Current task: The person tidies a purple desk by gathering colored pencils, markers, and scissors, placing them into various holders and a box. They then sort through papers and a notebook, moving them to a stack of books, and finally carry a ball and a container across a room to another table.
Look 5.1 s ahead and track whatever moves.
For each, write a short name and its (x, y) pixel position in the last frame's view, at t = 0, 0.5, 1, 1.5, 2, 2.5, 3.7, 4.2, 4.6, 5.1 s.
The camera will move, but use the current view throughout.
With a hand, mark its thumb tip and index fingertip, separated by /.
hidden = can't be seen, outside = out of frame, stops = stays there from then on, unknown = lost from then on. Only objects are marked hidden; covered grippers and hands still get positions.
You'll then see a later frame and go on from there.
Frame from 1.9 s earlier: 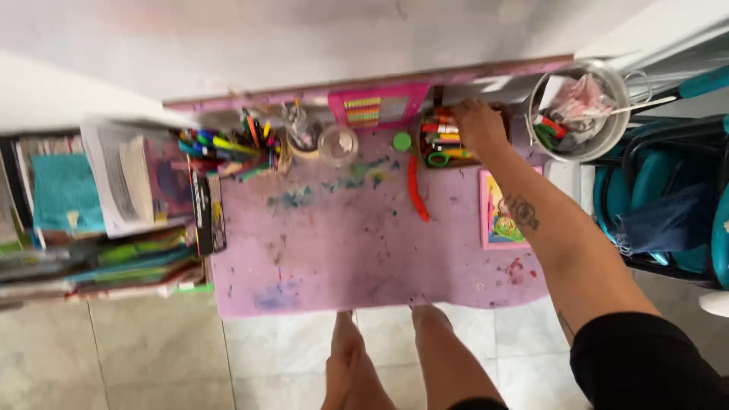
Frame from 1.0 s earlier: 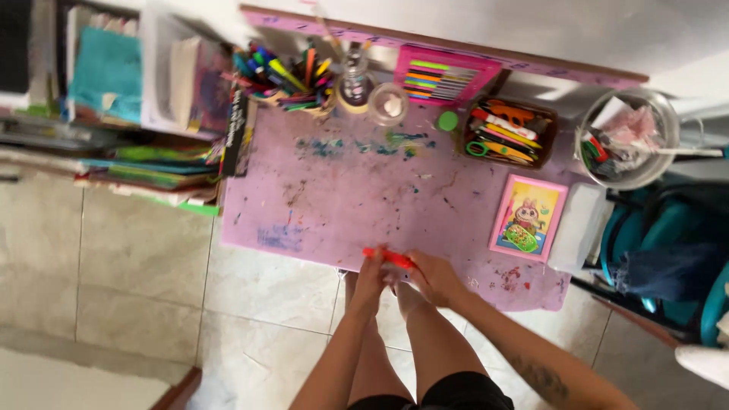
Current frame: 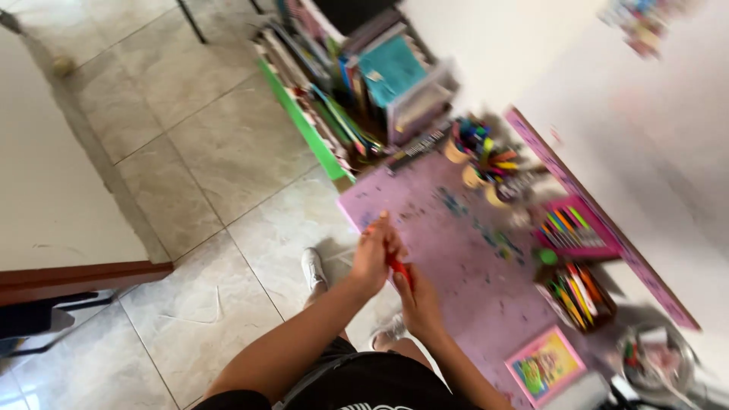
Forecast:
red plastic tube: (395, 263) (136, 159) outside outside outside outside hidden hidden outside outside
speckled yellow ball in a clear cup: (63, 66) (63, 66) (63, 66) (63, 66) (63, 66) (63, 66) (76, 60) outside outside outside
left hand: (384, 213)/(383, 238) (130, 133)/(146, 165) outside outside outside outside (86, 64)/(73, 64) outside outside outside
right hand: (395, 274)/(395, 276) (181, 189)/(193, 179) (36, 203)/(35, 194) outside outside/(1, 108) outside unknown

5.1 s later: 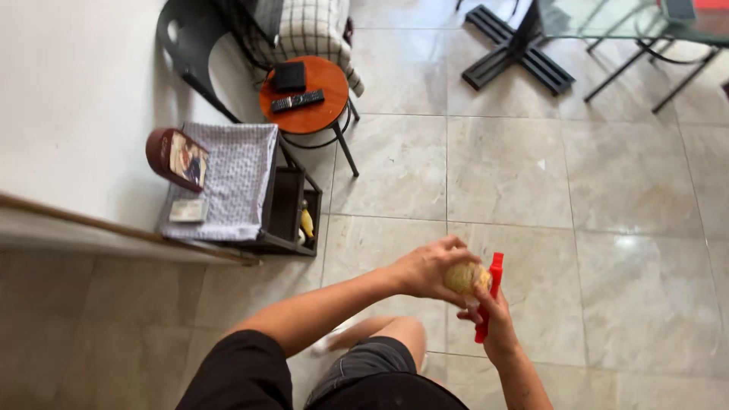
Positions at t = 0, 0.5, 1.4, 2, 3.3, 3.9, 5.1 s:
red plastic tube: (490, 296) (669, 194) outside outside outside outside outside
speckled yellow ball in a clear cup: (466, 279) (648, 156) outside outside outside outside outside
left hand: (459, 306)/(474, 258) (686, 176)/(638, 149) outside outside outside outside outside
right hand: (478, 287)/(469, 279) (681, 159)/(635, 181) outside outside outside outside outside

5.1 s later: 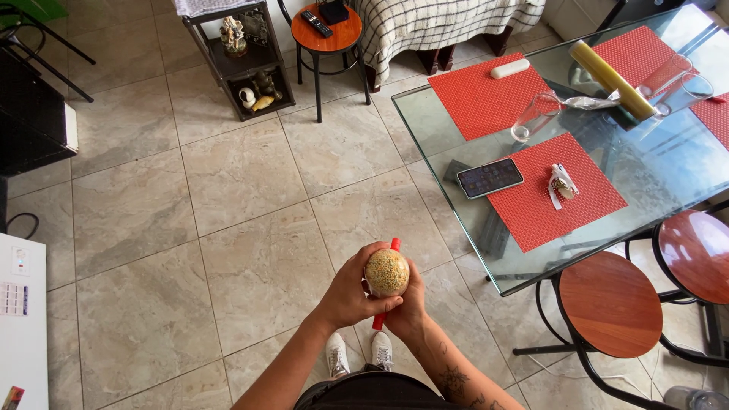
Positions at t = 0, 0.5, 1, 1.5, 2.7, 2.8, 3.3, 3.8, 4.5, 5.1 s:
red plastic tube: (385, 298) (383, 298) (383, 299) (382, 299) (376, 297) (375, 298) (371, 298) (372, 296) (259, 218) (169, 109)
speckled yellow ball in a clear cup: (386, 273) (385, 272) (385, 272) (385, 273) (377, 270) (376, 270) (372, 269) (373, 268) (237, 180) (137, 68)
left hand: (400, 304)/(386, 244) (399, 303)/(384, 244) (400, 303)/(384, 245) (398, 303)/(383, 245) (392, 300)/(376, 242) (390, 301)/(375, 243) (386, 300)/(370, 242) (388, 297)/(371, 241) (250, 199)/(239, 160) (145, 82)/(142, 55)
right hand: (408, 258)/(376, 259) (407, 257)/(374, 259) (407, 258)/(375, 258) (405, 260)/(374, 260) (399, 257)/(368, 258) (398, 258)/(367, 258) (397, 257)/(364, 257) (395, 255)/(363, 256) (276, 177)/(244, 186) (179, 79)/(159, 86)

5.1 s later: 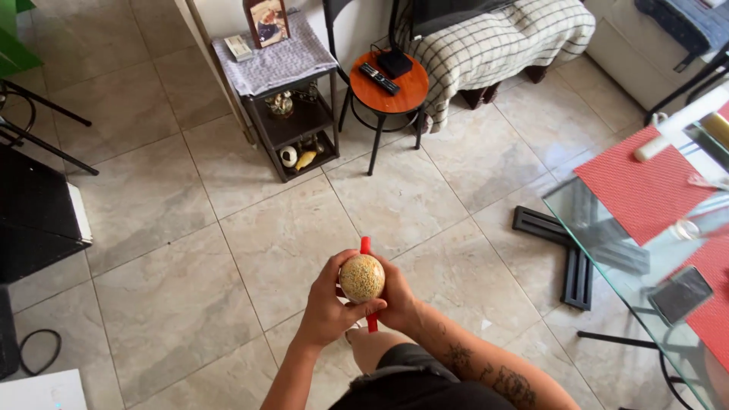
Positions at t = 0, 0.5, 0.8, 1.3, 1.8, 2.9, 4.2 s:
red plastic tube: (369, 298) (213, 160) (109, 103) outside outside outside outside
speckled yellow ball in a clear cup: (361, 278) (169, 126) (22, 41) outside outside outside outside
left hand: (384, 303)/(357, 253) (191, 137)/(162, 114) (44, 49)/(18, 29) outside outside outside outside
right hand: (370, 253)/(343, 264) (203, 133)/(185, 148) (98, 84)/(92, 92) outside outside outside outside

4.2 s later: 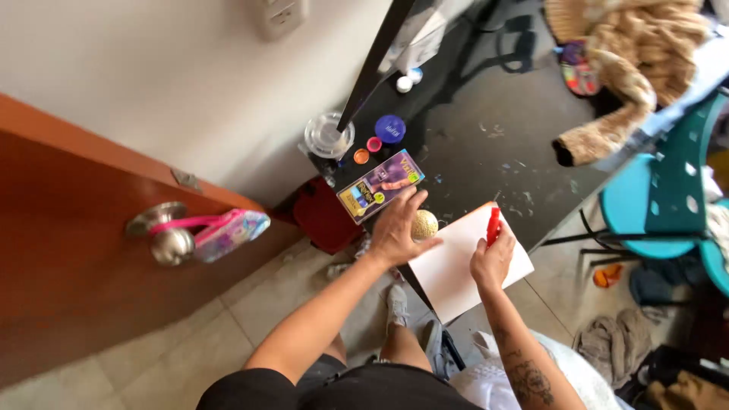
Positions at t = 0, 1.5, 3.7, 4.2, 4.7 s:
purple printed box: (380, 186) outside hidden hidden hidden
left hand: (435, 239)/(419, 190) outside unknown
right hand: (480, 242)/(499, 225) outside outside outside outside

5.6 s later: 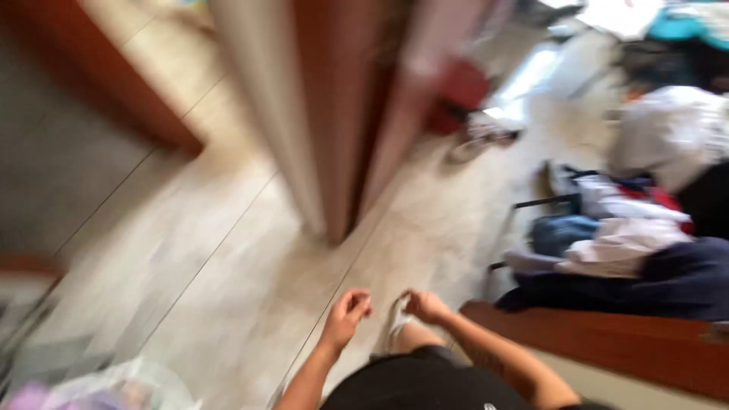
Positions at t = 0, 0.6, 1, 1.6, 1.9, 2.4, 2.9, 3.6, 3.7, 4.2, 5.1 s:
navy blue garment: (672, 277) (672, 277) (684, 267) (649, 280) (636, 279) (631, 286) (632, 283) (697, 276) (588, 232) (549, 181) (595, 170)
black swivel chair draped with clothes: (678, 142) (678, 142) (678, 142) outside outside outside outside outside stops
left hand: (368, 303)/(370, 300) (520, 170)/(516, 173) (588, 136)/(583, 141) outside outside outside outside (718, 156)/(704, 179) (718, 159)/(703, 193) (649, 122)/(661, 143) outside
right hand: (406, 310)/(406, 297) (505, 218)/(509, 217) (705, 192)/(717, 196) outside outside (724, 236)/outside (671, 213)/(724, 250) outside (696, 124)/outside (652, 127)/(678, 147) (628, 161)/(642, 165)

